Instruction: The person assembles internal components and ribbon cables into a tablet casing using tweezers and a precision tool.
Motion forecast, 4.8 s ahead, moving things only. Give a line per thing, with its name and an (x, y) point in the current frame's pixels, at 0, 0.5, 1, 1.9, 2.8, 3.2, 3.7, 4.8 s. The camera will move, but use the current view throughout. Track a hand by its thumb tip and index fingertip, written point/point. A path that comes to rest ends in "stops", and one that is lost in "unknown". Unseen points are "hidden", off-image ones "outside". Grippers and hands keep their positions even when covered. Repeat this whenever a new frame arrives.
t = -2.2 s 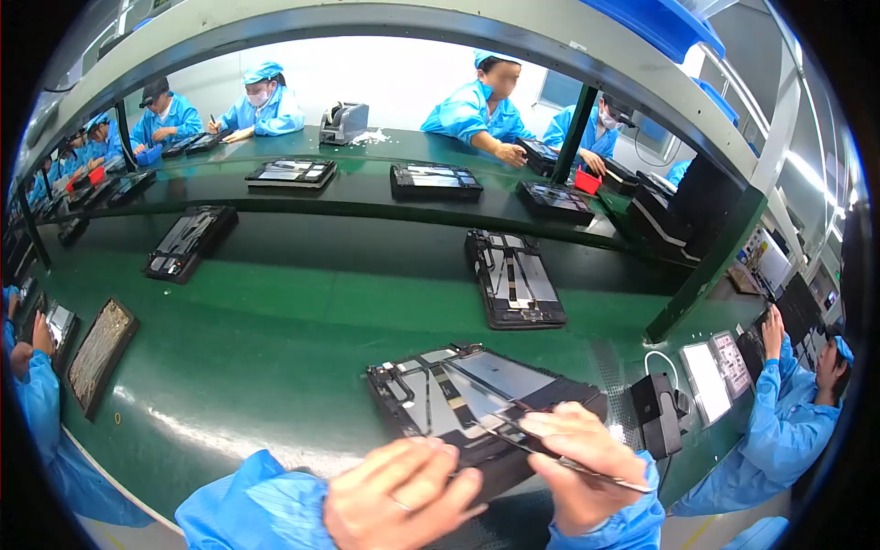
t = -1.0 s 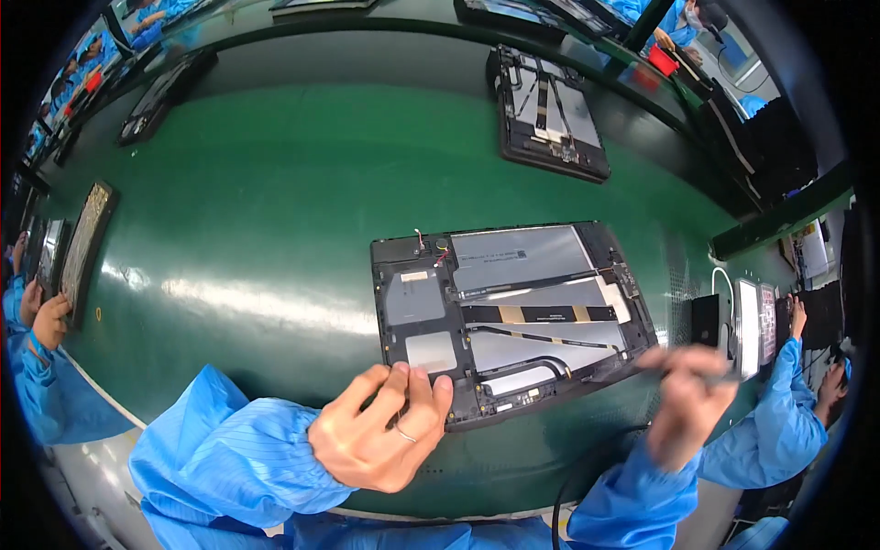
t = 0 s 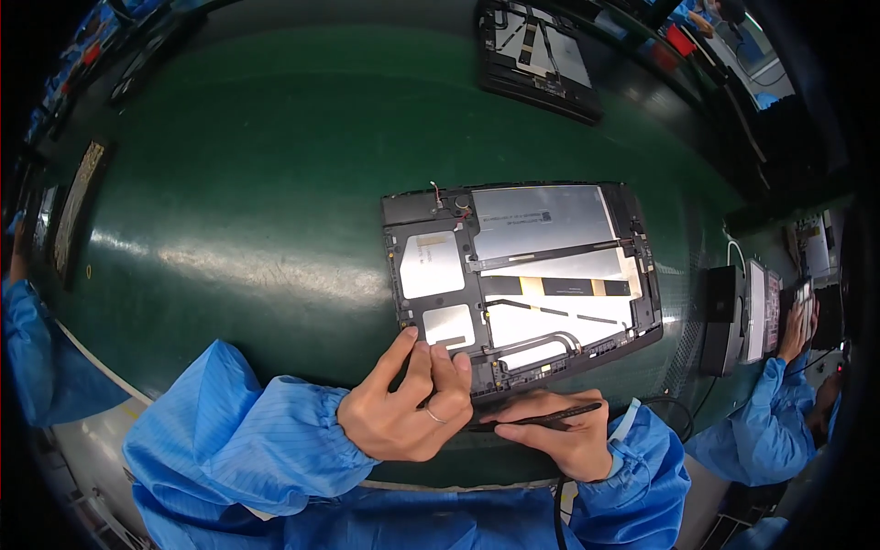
open tablet casing on black foam tray: (517, 283) (570, 254) (582, 250) (583, 245) (588, 113) (574, 72) (588, 78) (588, 78)
black tweezers: (536, 418) (632, 372) (659, 295) (657, 303) (698, 334) (652, 327) (599, 343) (628, 333)
left hand: (446, 383)/(453, 362) (473, 356)/(489, 323) (475, 341)/(490, 277) (473, 337)/(488, 272) (577, 152)/(590, 135) (633, 169)/(627, 113) (485, 401)/(517, 356) (525, 409)/(558, 352)
right hand: (502, 431)/(497, 416) (618, 378)/(614, 366) (640, 300)/(642, 283) (630, 308)/(639, 296) (685, 337)/(701, 321) (634, 331)/(641, 317) (574, 351)/(576, 331) (613, 337)/(612, 327)

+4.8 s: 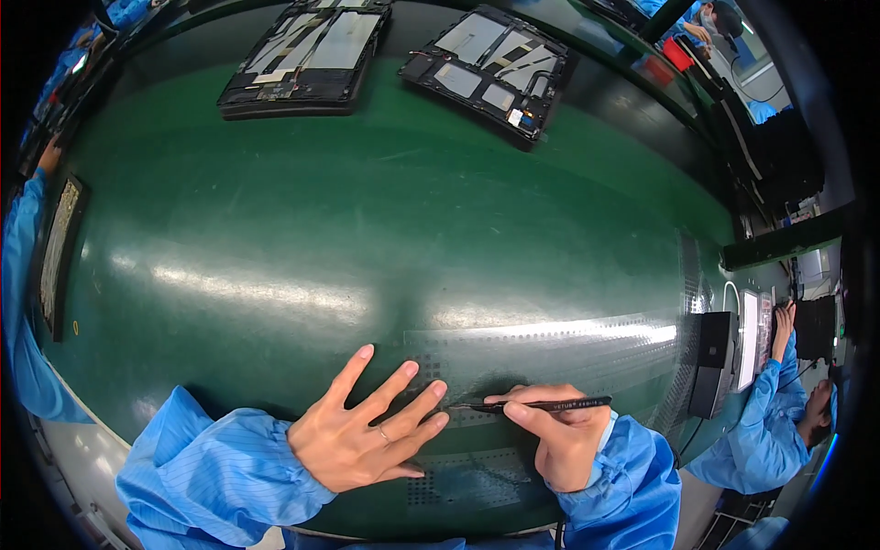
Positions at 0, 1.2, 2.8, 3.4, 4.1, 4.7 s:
open tablet casing on black foam tray: (307, 55) (310, 61) (651, 345) (653, 345) (635, 331) (690, 310)
black tweezers: (532, 406) (394, 66) (693, 385) (696, 388) (715, 363) (726, 348)
left hand: (409, 476)/(442, 421) (256, 152)/(243, 94) (552, 405)/(581, 372) (555, 412)/(591, 374) (547, 411)/(585, 378) (628, 374)/(663, 359)
right hand: (510, 410)/(509, 398) (395, 60)/(382, 60) (677, 397)/(676, 385) (677, 402)/(677, 386) unknown

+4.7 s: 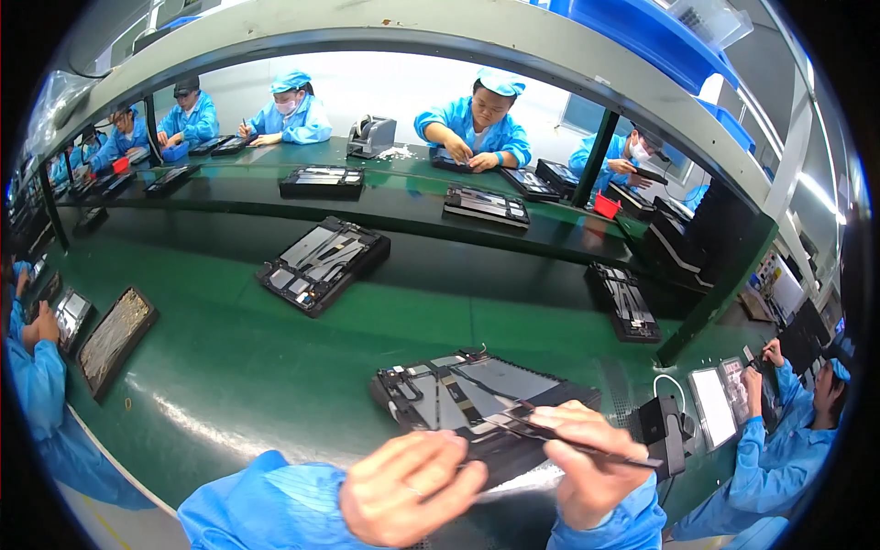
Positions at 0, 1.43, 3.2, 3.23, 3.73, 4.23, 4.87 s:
open tablet casing on black foam tray: (478, 410) (508, 408) (506, 408) (510, 409) (535, 410) (554, 413) (504, 403)
black tweezers: (575, 443) (646, 393) (553, 489) (559, 482) (588, 429) (600, 432) (563, 430)
left hand: (470, 489)/(479, 464) (458, 502)/(458, 493) (462, 507)/(459, 501) (461, 507)/(461, 498) (454, 516)/(469, 470) (470, 514)/(485, 476) (430, 506)/(439, 468)
right hand: (546, 447)/(559, 426) (646, 406)/(639, 398) (545, 497)/(539, 495) (554, 490)/(548, 485) (574, 437)/(569, 426) (583, 442)/(581, 430) (544, 441)/(542, 427)

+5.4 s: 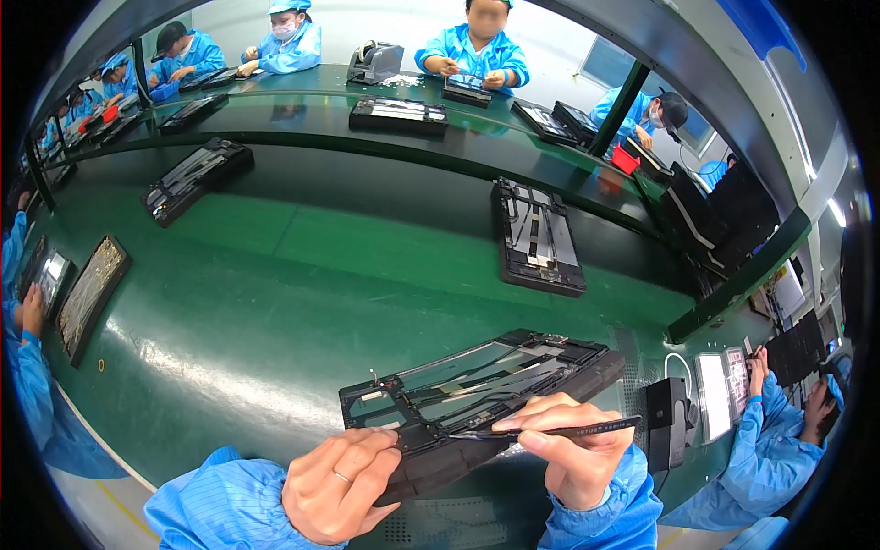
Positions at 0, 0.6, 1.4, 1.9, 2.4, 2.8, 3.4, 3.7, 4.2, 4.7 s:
open tablet casing on black foam tray: (478, 399) (519, 396) (341, 205) (378, 214) stops
black tweezers: (553, 432) (583, 464) (590, 445) (561, 469) (560, 459) (569, 457) (580, 449) (589, 430) (572, 276) (560, 287)
left hand: (386, 491)/(393, 456) (403, 482)/(418, 445) (366, 264)/(360, 224) (450, 521)/(465, 485) (463, 523)/(478, 483) (477, 524)/(491, 483) (493, 521)/(508, 479) (501, 518)/(516, 477) (425, 268)/(414, 242) (469, 328)/(463, 272)
right hand: (524, 440)/(527, 423) (545, 472)/(569, 462) (562, 449)/(573, 439) (540, 478)/(540, 468) (537, 468)/(536, 455) (548, 465)/(546, 451) (563, 457)/(559, 450) (584, 434)/(582, 428) (571, 271)/(567, 270) (564, 284)/(557, 283)

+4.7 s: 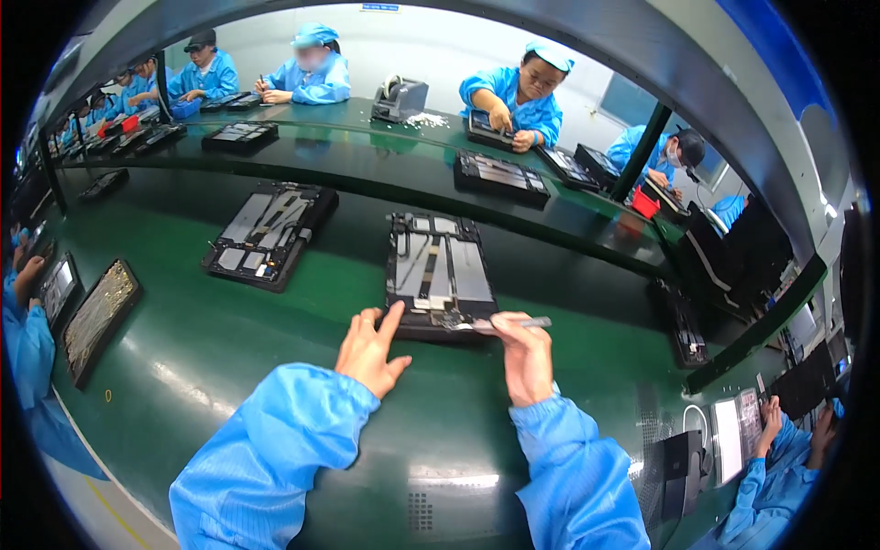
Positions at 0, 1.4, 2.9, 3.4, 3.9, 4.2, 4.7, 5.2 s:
open tablet casing on black foam tray: (437, 275) outside hidden outside outside (620, 497) (589, 450) (232, 407)
black tweezers: (499, 324) outside hidden hidden outside (713, 444) (663, 382) (471, 477)
left hand: (404, 360)/(398, 303) outside unknown
right hand: (504, 321)/(497, 319) outside unknown

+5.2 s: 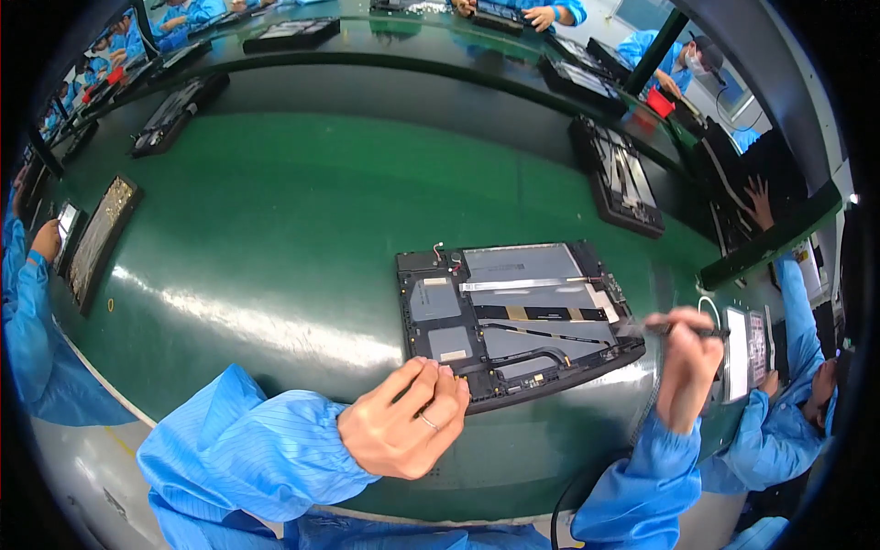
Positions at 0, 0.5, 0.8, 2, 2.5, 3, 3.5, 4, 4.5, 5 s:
open tablet casing on black foam tray: (514, 319) (303, 307) (316, 313) (322, 311) (317, 312) (330, 298) (319, 268) (331, 257) (326, 256) (293, 243)
black tweezers: (677, 330) (298, 422) (313, 428) (315, 422) (313, 436) (321, 415) (377, 310) (401, 286) (388, 286) (324, 260)
left hand: (442, 410)/(454, 387) (252, 394)/(257, 376) (262, 398)/(267, 379) (266, 398)/(268, 378) (266, 398)/(273, 371) (257, 386)/(270, 362) (234, 370)/(216, 297) (242, 363)/(225, 293) (238, 362)/(224, 293) (211, 350)/(196, 282)
right hand: (680, 335)/(677, 316) (277, 423)/(279, 410) (290, 428)/(289, 415) (293, 424)/(293, 420) (286, 435)/(285, 427) (307, 419)/(305, 412) (346, 319)/(348, 289) (359, 298)/(365, 268) (351, 295)/(358, 273) (301, 270)/(309, 240)

